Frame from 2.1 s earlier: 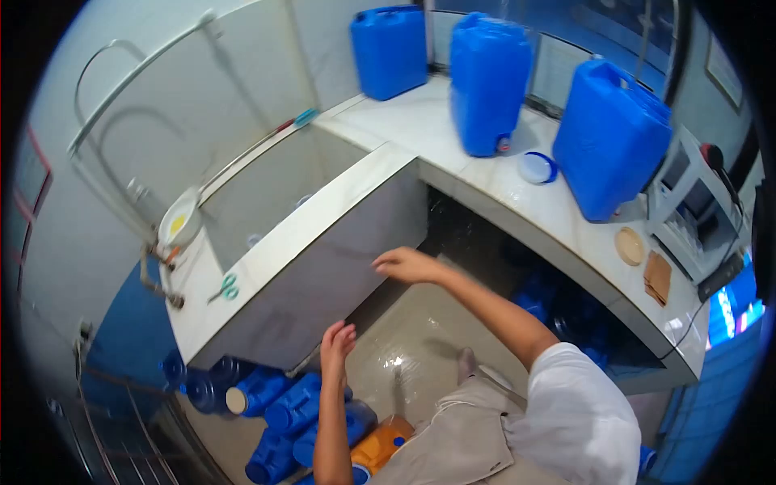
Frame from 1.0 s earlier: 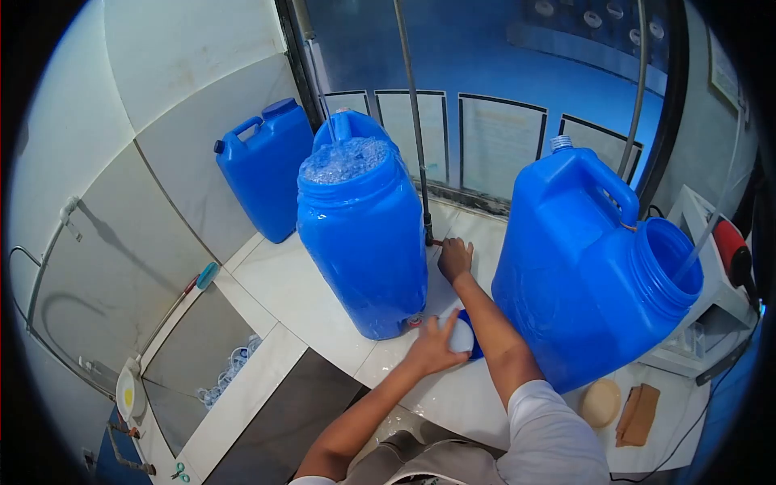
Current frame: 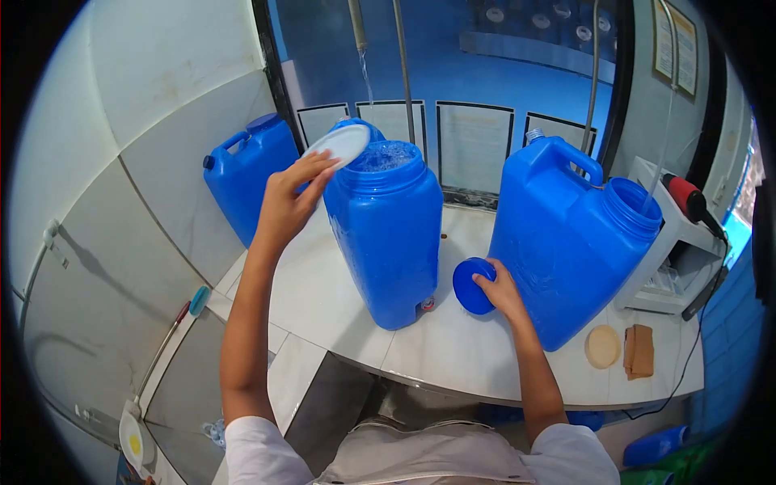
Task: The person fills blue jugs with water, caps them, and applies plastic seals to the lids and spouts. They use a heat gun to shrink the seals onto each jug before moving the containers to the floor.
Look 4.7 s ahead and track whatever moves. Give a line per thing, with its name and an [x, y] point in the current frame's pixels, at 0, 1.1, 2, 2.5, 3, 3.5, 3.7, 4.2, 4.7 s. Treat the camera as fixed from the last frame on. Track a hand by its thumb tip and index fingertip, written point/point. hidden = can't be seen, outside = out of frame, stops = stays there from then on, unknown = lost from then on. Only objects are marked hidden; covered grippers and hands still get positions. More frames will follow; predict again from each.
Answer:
large blue screw cap: [475, 285] [385, 150] [382, 163] [379, 162] [387, 161] [385, 160] [378, 159] stops
left hand: [331, 169]/[335, 156] [357, 127]/[348, 111] [347, 151]/[361, 143] [339, 160]/[338, 149] [353, 151]/[334, 151] [359, 149]/[334, 154] [345, 154]/[344, 145] [432, 153]/[410, 147] [506, 314]/[495, 315]
right hand: [481, 268]/[485, 258] [402, 121]/[397, 125] [408, 132]/[394, 135] [421, 199]/[403, 181] [425, 135]/[415, 128] [399, 120]/[383, 134] [400, 137]/[397, 138] [466, 205]/[452, 191] [630, 334]/[627, 334]

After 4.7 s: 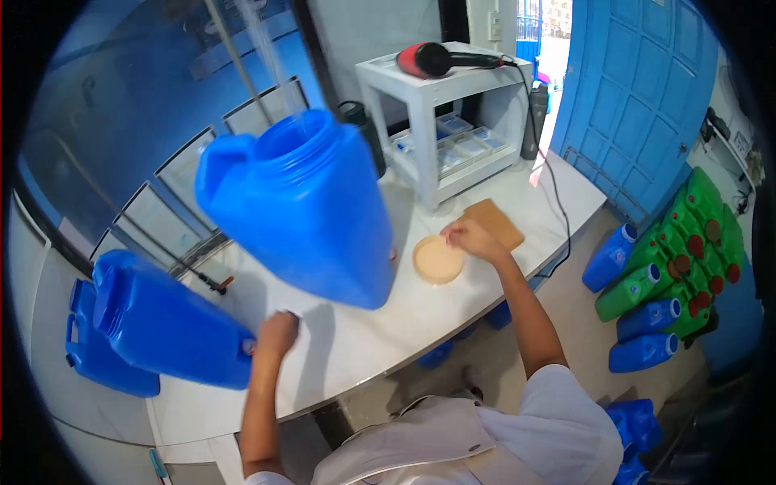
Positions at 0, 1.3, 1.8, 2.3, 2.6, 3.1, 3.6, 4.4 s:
printed plastic seal band: hidden hidden hidden [458, 151] [462, 220] [348, 327] [151, 357] [111, 297]
left hand: [295, 318]/[290, 324] [344, 178]/[318, 179] [347, 185]/[329, 181] [396, 174]/[385, 181] [451, 199]/[438, 204] [340, 335]/[323, 323] [119, 389]/[109, 371] [85, 324]/[81, 314]
right hand: [445, 235]/[443, 236] [430, 156]/[427, 154] [430, 152]/[428, 151] [468, 139]/[461, 138] [473, 219]/[470, 212] [357, 328]/[358, 313] [167, 346]/[151, 348] [103, 267]/[95, 252]

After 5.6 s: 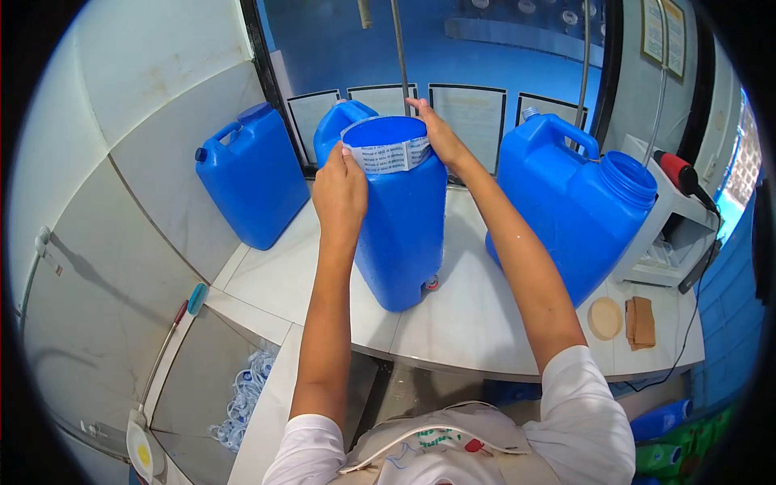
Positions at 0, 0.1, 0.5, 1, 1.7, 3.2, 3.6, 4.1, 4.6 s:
red and black heat gun: [683, 177] [683, 177] [683, 177] [683, 177] [697, 183] [565, 228] [563, 144] [490, 80] [524, 119]
left hand: [344, 145]/[344, 143] [344, 144]/[344, 143] [346, 145]/[345, 141] [606, 245]/[617, 222] [656, 286]/[671, 274] [361, 155]/[351, 148] [358, 156]/[342, 151] [360, 160]/[340, 153] [358, 164]/[343, 153]
right hand: [417, 95]/[405, 92] [423, 91]/[409, 89] [455, 80]/[428, 87] [708, 245]/[700, 232] [705, 197]/[708, 193] [554, 275]/[541, 267] [562, 175]/[552, 188] [480, 105]/[488, 126] [532, 172]/[532, 186]

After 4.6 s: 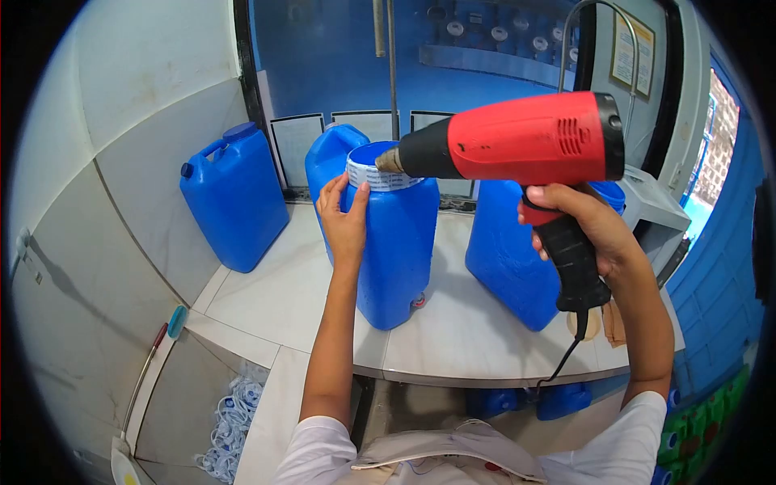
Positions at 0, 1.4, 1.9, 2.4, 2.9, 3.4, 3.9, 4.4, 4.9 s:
blue water jug: [386, 233] [346, 238] [373, 235] [387, 233] [375, 233] stops
red and black heat gun: [524, 145] [422, 301] [478, 296] [551, 184] [482, 101] [538, 240] [699, 280] [650, 181] [651, 189]
left hand: [366, 183]/[349, 173] [291, 212]/[300, 190] [318, 188]/[337, 168] [336, 152]/[338, 152] [291, 162]/[297, 154] [273, 170]/[287, 147] [540, 226]/[532, 194] [587, 258]/[576, 231] [513, 203]/[505, 185]
right hand: [538, 186]/[533, 198] [414, 345]/[420, 315] [463, 339]/[464, 313] [553, 210]/[541, 217] [485, 130]/[484, 136] [534, 295]/[531, 276] [691, 311]/[692, 305] [655, 190]/[656, 182] [591, 234]/[581, 234]

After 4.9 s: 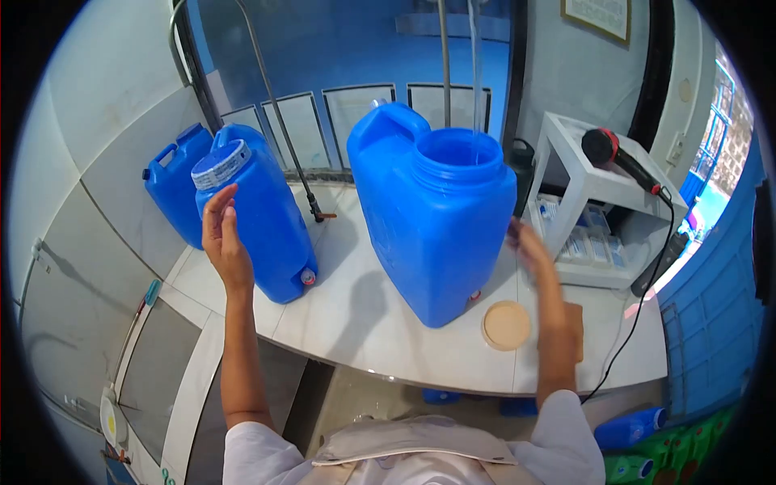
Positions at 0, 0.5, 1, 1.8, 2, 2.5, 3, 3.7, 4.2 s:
blue water jug: [261, 218] [261, 218] [260, 218] [263, 252] [290, 289] [385, 457] outside [458, 462] [543, 464]
left hand: [227, 202]/[230, 183] [167, 181]/[169, 167] [233, 142]/[232, 131] [226, 163]/[222, 154] [229, 188]/[228, 167] outside outside [473, 474]/[466, 475] [547, 473]/[543, 471]
right hand: [515, 216]/[507, 216] [510, 219]/[504, 215] [306, 262]/[300, 265] [313, 287]/[305, 286] [354, 328]/[336, 325] [480, 465]/[461, 458] outside outside outside

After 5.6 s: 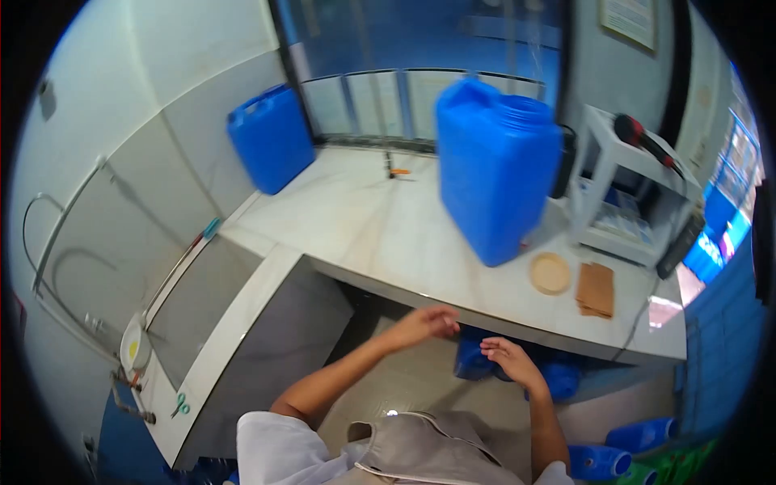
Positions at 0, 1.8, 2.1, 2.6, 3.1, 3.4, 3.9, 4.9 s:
blue water jug: [272, 139] [294, 124] [297, 128] [310, 142] [309, 132] [310, 121] [301, 118] [355, 158]
large blue screw cap: [275, 92] [275, 92] [275, 92] [380, 169] [378, 181] [372, 183] [397, 193] [420, 247]
left hand: [450, 318]/[458, 313] [251, 93]/[255, 93] [297, 102]/[300, 106] [373, 162]/[367, 164] [377, 165]/[374, 164] [377, 158]/[374, 157] [365, 150]/[360, 146] [324, 74]/[338, 84]
right hand: [490, 350]/[483, 340] [383, 172]/[381, 176] [380, 148]/[376, 157] [385, 162]/[390, 160] [389, 162]/[383, 170] [361, 180]/[380, 161] [382, 204]/[402, 173] [413, 156]/[405, 161]

